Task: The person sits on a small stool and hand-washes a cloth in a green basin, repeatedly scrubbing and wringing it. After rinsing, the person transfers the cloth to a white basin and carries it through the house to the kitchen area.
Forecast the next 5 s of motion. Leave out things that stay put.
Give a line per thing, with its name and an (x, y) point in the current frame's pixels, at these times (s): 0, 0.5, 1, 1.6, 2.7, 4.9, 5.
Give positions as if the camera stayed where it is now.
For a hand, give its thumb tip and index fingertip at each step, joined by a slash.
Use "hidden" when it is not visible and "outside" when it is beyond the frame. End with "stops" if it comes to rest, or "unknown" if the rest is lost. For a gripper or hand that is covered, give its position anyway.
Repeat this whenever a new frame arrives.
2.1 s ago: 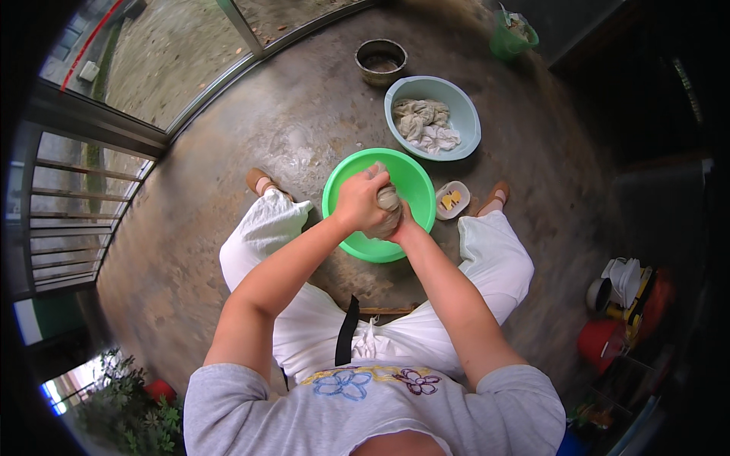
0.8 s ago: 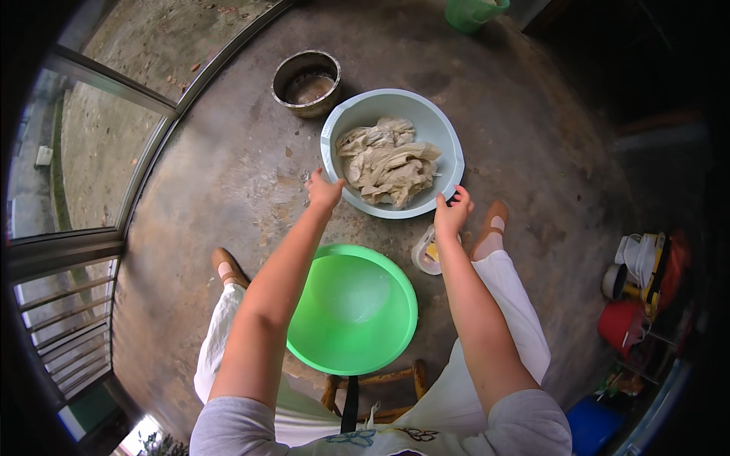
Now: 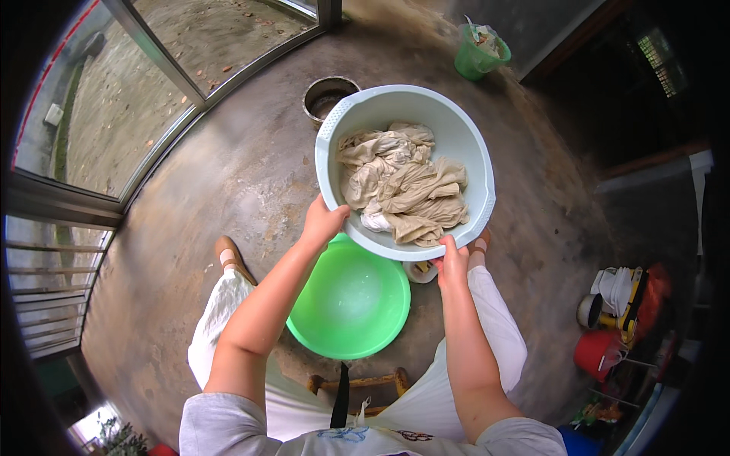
beige cloth: (421, 199) (364, 315) (369, 301) (365, 319) hidden hidden hidden
pale blue-white plastic basin: (405, 172) (341, 291) (347, 278) (348, 300) hidden hidden hidden
left hand: (346, 209)/(341, 202) (299, 337)/(291, 324) (305, 311)/(291, 298) (278, 283)/(262, 262) unknown
right hand: (443, 236)/(443, 233) (400, 332)/(400, 322) (389, 322)/(396, 312) (418, 301)/(439, 286) unknown

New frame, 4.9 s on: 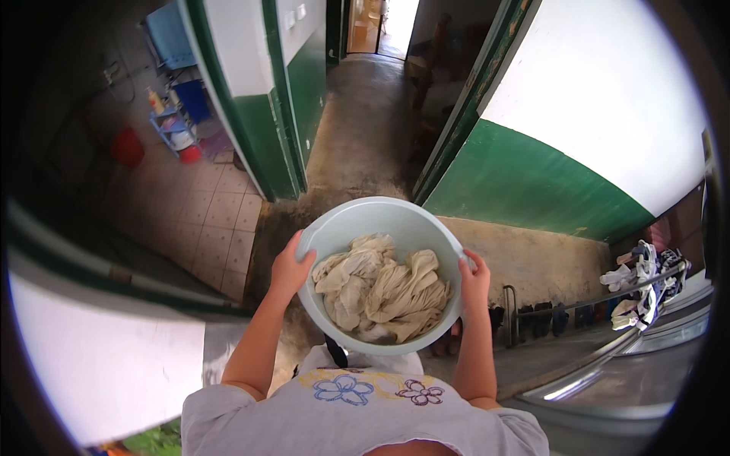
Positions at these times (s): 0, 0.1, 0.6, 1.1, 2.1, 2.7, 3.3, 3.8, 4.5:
beige cloth: (407, 296) (412, 246) (402, 112) (404, 106) (395, 110) (393, 126) (409, 132) (410, 71) (394, 9)
pale blue-white plastic basin: (380, 275) (386, 228) (383, 106) (385, 98) (385, 94) (389, 108) (409, 102) (409, 62) (388, 5)
left hand: (312, 253)/(297, 232) (325, 208)/(313, 192) (335, 97)/(325, 92) (342, 82)/(334, 78) (351, 62)/(347, 54) (417, 50)/(403, 29) (429, 81)/(438, 74) (388, 46)/(385, 48) (364, 2)/(361, 2)
right hand: (460, 262)/(463, 253) (459, 215)/(461, 208) (432, 98)/(433, 95) (437, 97)/(439, 96) (432, 122)/(432, 123) (426, 142)/(425, 142) (433, 138)/(430, 141) (432, 83)/(432, 85) (414, 11)/(413, 11)

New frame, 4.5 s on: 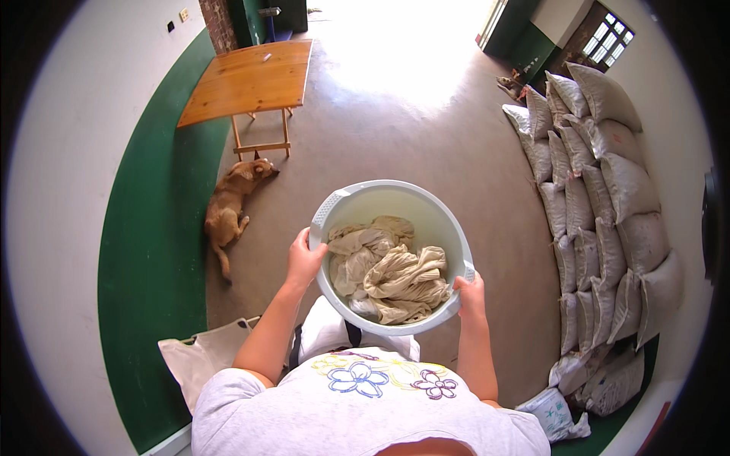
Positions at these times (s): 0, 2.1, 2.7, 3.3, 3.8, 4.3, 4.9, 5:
beige cloth: (405, 283) (382, 3) outside outside outside outside outside outside
pale blue-white plastic basin: (392, 256) (375, 1) outside outside outside outside outside outside
left hand: (324, 244)/(319, 231) (354, 1)/(353, 2) outside outside outside outside outside outside
right hand: (456, 283)/(458, 269) outside/(399, 1) outside outside outside outside outside outside

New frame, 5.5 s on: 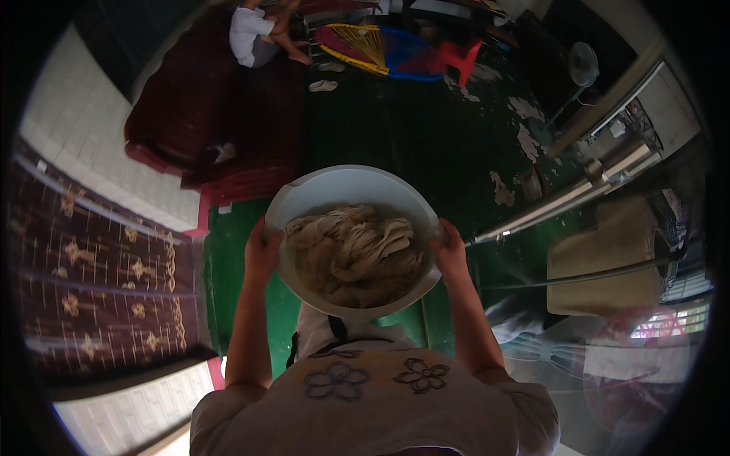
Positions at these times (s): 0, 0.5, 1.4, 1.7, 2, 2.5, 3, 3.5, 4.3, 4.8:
beige cloth: (379, 258) (443, 142) (557, 146) (583, 157) (596, 152) (618, 163) (628, 150) (635, 154) (632, 126) (618, 96)
pale blue-white plastic basin: (354, 242) (433, 123) (559, 140) (583, 150) (595, 146) (617, 157) (626, 144) (634, 150) (630, 121) (615, 93)
left hand: (279, 233)/(267, 217) (393, 89)/(385, 81) (552, 113)/(552, 109) (577, 125)/(575, 121) (586, 124)/(584, 119) (614, 138)/(612, 135) (621, 128)/(619, 124) (631, 136)/(627, 133) (625, 111)/(622, 108) (613, 89)/(609, 86)
right hand: (431, 240)/(440, 218) (483, 154)/(491, 153) (570, 173)/(576, 180) (593, 180)/(597, 184) (604, 171)/(607, 175) (623, 178)/(624, 182) (633, 161)/(633, 164) (640, 165)/(640, 167) (637, 130)/(636, 131) (620, 96)/(618, 95)

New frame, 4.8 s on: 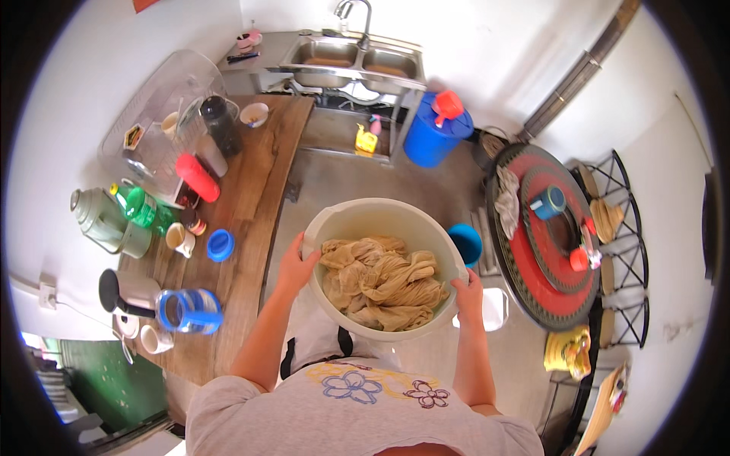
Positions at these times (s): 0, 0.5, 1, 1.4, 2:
beige cloth: (401, 287) (391, 134) (349, 65) (332, 61) (332, 72)
pale blue-white plastic basin: (384, 268) (374, 124) (336, 62) (322, 56) (323, 68)
left hand: (320, 253)/(305, 234) (322, 118)/(307, 112) (296, 60)/(284, 56) (289, 54)/(281, 50) (293, 66)/(286, 61)
right hand: (455, 280)/(461, 266) (429, 125)/(431, 123) (379, 63)/(382, 61) (358, 61)/(365, 60) (356, 75)/(365, 73)

